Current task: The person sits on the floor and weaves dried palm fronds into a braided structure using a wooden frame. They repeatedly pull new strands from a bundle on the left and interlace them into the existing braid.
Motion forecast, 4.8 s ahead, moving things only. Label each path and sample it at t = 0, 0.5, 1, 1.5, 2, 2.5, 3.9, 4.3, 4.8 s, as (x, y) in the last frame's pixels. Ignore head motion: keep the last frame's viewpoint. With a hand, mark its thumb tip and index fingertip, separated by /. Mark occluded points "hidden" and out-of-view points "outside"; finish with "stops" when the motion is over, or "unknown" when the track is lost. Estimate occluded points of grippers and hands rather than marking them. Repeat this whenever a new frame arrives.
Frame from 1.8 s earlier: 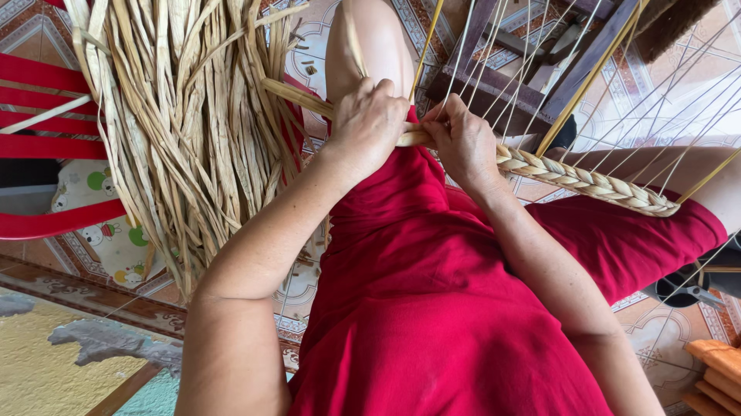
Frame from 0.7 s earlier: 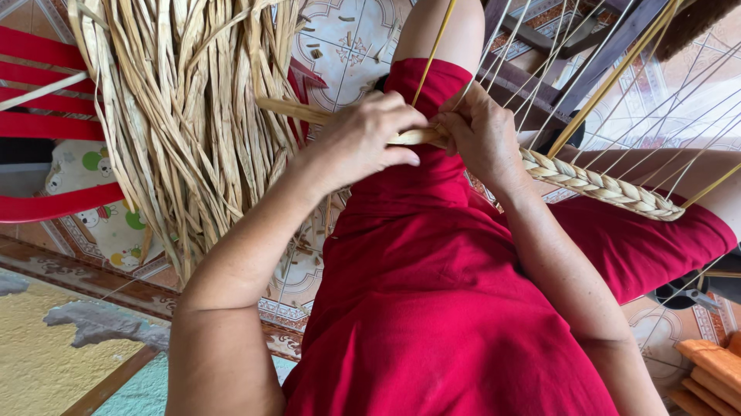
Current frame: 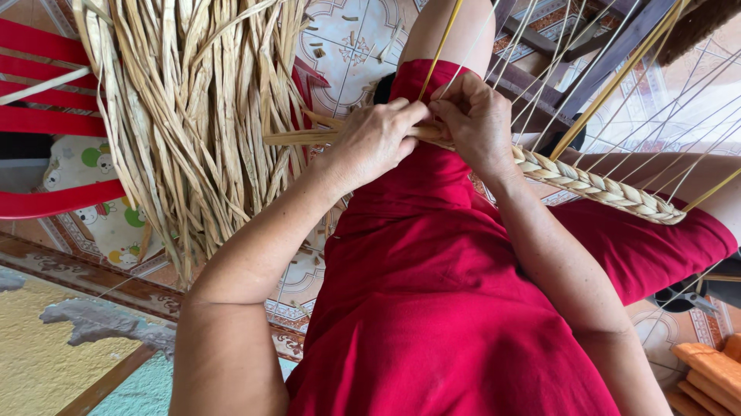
wire basket frame with braided weave: (549, 171) (546, 173) (549, 174) (547, 177) (555, 177) (492, 166) (559, 191) (570, 195) (570, 196)
long bent dried palm strand: (303, 138) (281, 113) (382, 21) (510, 21) (424, 35) (415, 31) (293, 77) (282, 67) (296, 36)
short brown dried palm strand: (324, 120) (350, 131) (375, 141) (398, 150) (398, 150) (398, 150) (329, 126) (395, 100) (526, 46)
left hand: (411, 134)/(414, 120) (402, 110)/(398, 107) (410, 107)/(422, 91) (408, 98)/(420, 84) (393, 104)/(397, 111) (389, 93)/(382, 94) (395, 141)/(400, 143) (393, 135)/(404, 141) (414, 131)/(420, 124)
right hand: (437, 102)/(442, 102) (413, 128)/(422, 112) (442, 104)/(455, 94) (426, 110)/(432, 109) (427, 85)/(430, 84) (404, 103)/(426, 104) (385, 125)/(405, 115) (379, 128)/(393, 120) (403, 102)/(402, 87)

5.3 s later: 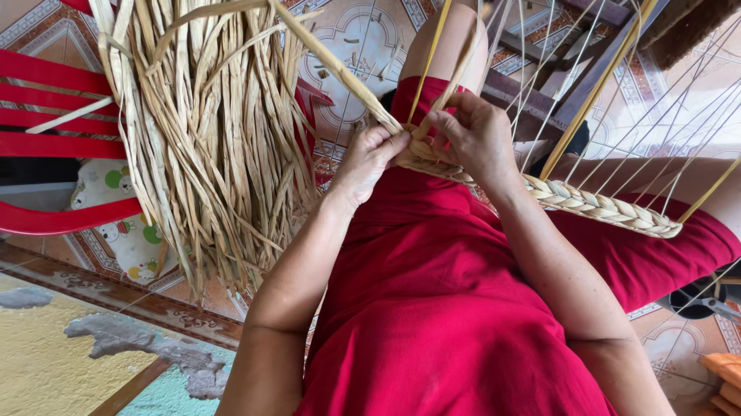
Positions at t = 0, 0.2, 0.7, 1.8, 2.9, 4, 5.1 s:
wire basket frame with braided weave: (542, 191) (542, 186) (547, 195) (576, 152) (611, 161) (595, 147) (591, 150)
long bent dried palm strand: (315, 46) (335, 45) (342, 39) (438, 7) (468, 228) (563, 211) (618, 122)
short brown dried palm strand: (457, 75) (483, 99) (491, 142) (540, 89) (542, 92) (475, 130) (507, 147)
left hand: (407, 135)/(416, 134) (412, 115)/(418, 123) (420, 130)/(418, 126) (456, 84)/(445, 76) (441, 118)/(455, 85) (453, 91)/(471, 86) (452, 87)/(465, 80)
right hand: (433, 114)/(436, 111) (459, 118)/(465, 123) (692, 151)/(731, 133) outside (567, 82)/(558, 82) (492, 173)/(484, 162) (491, 85)/(490, 67)

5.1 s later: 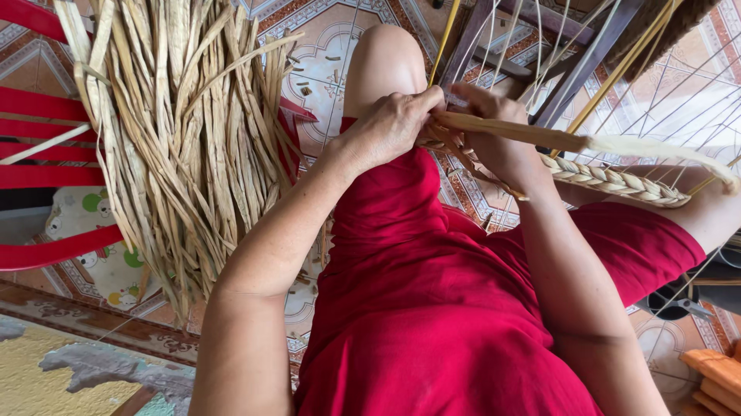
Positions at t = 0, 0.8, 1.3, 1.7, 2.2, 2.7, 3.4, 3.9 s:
wire basket frame with braided weave: (556, 169) (519, 161) (530, 160) (533, 160) (573, 175) (561, 173) (599, 177) (523, 156)
long bent dried palm strand: (579, 142) (569, 102) (558, 101) (508, 153) (581, 225) (577, 227) (511, 190) (503, 139)
short brown dried palm strand: (475, 169) (479, 164) (445, 173) (461, 152) (463, 162) (459, 106) hidden hidden
left hand: (420, 111)/(432, 104) (428, 112)/(433, 105) (428, 103)/(430, 101) (446, 116)/(454, 106) (442, 105)/(447, 102) (449, 119)/(449, 112) (455, 90)/(452, 87) (469, 128)/(470, 126)
right hand: (456, 110)/(454, 93) (576, 149)/(562, 151) (540, 182)/(527, 186) (506, 156)/(510, 129) (481, 178)/(486, 154) (470, 118)/(471, 109) (507, 149)/(522, 149) (515, 147)/(525, 139)

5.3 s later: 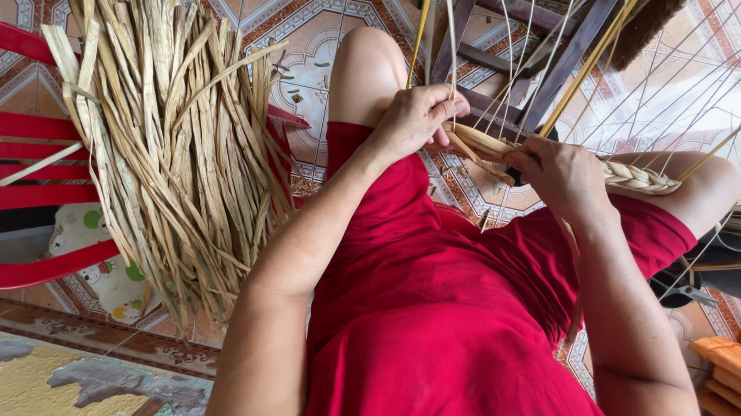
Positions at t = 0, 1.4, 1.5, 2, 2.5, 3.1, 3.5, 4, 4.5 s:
wire basket frame with braided weave: (527, 154) (576, 168) (574, 167) (563, 166) (564, 162) (508, 150) (512, 147) (499, 147) (542, 156)
long bent dried palm strand: (562, 225) (500, 188) (500, 188) (500, 188) (474, 153) (476, 189) stops
short brown dried palm strand: (477, 161) (483, 120) (488, 113) (486, 101) hidden hidden hidden hidden hidden
long pale dried palm strand: hidden hidden hidden hidden hidden hidden (219, 148) (250, 97) (528, 198)
left hand: (460, 99)/(462, 104) (469, 129)/(471, 124) (474, 124)/(469, 126) (470, 122)/(463, 124) (467, 111)/(463, 112) (222, 104)/(213, 111) (203, 110)/(207, 111) (219, 130)/(232, 130) (464, 202)/(471, 189)
right hand: (509, 156)/(523, 155) (491, 127)/(500, 109) (490, 125)/(493, 119) (480, 125)/(480, 111) (489, 131)/(504, 135) (550, 150)/(547, 156) (545, 147)/(541, 149) (499, 153)/(490, 140) (678, 181)/(675, 182)

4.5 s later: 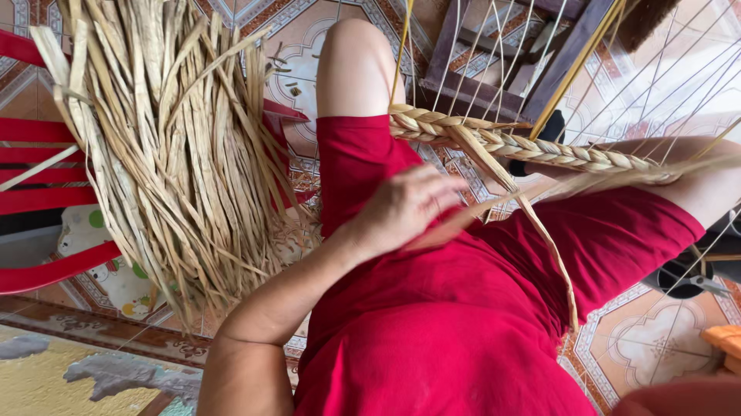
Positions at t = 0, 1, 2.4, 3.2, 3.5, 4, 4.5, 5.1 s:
wire basket frame with braided weave: (535, 150) (579, 157) (544, 155) (539, 155) (537, 153) (544, 148) (519, 148) (536, 152)
long bent dried palm strand: (523, 205) (523, 205) (523, 205) (523, 205) (523, 205) (503, 161) (646, 220) (588, 200)
long pale dried palm strand: (521, 194) (599, 203) (532, 104) (659, 113) (681, 263) (625, 177) (666, 260) (614, 179)
left hand: (456, 200)/(464, 186) (459, 137)/(455, 129) (476, 117)/(471, 118) (488, 122)/(480, 125) (486, 126)/(493, 120) (490, 120)/(486, 104) (497, 136)/(499, 135) (491, 128)/(502, 120)
right hand: (676, 173)/(673, 173) (480, 130)/(484, 110) (557, 118)/(566, 109) (562, 122)/(542, 110) (542, 158)/(552, 146) (488, 170)/(513, 159) (517, 146)/(519, 136) (595, 95)/(590, 110)

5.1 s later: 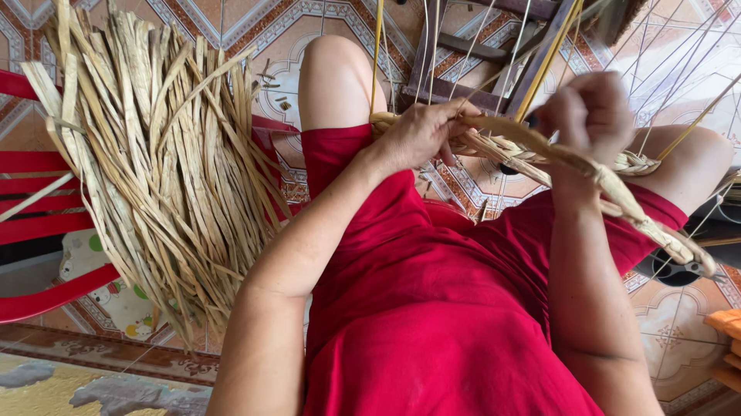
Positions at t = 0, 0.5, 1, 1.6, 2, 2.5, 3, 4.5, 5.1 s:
wire basket frame with braided weave: (514, 148) (515, 153) (507, 148) (513, 146) (515, 155) (496, 150) (522, 154) (519, 155) (515, 155)
long bent dried palm strand: (544, 177) (544, 177) (544, 177) (514, 182) (638, 186) (638, 186) (638, 186) (618, 132) (519, 31)
long pale dried palm strand: (591, 170) (602, 72) (626, 152) (628, 153) (686, 164) (571, 62) (668, 163) (682, 179) (518, 215)
left hand: (471, 128)/(480, 119) (481, 123)/(478, 126) (482, 133)/(484, 128) (476, 138)/(471, 117) (500, 139)/(491, 137) (483, 122)/(481, 124) (520, 121)/(514, 130) (505, 130)/(499, 130) (506, 136)/(492, 140)
right hand: (565, 91)/(562, 105) (588, 118)/(579, 101) (494, 143)/(507, 130) (521, 165)/(534, 164) (532, 140)/(532, 133) (517, 125)/(515, 125) (555, 159)/(575, 161) (543, 187)/(545, 175) (526, 73)/(538, 65)

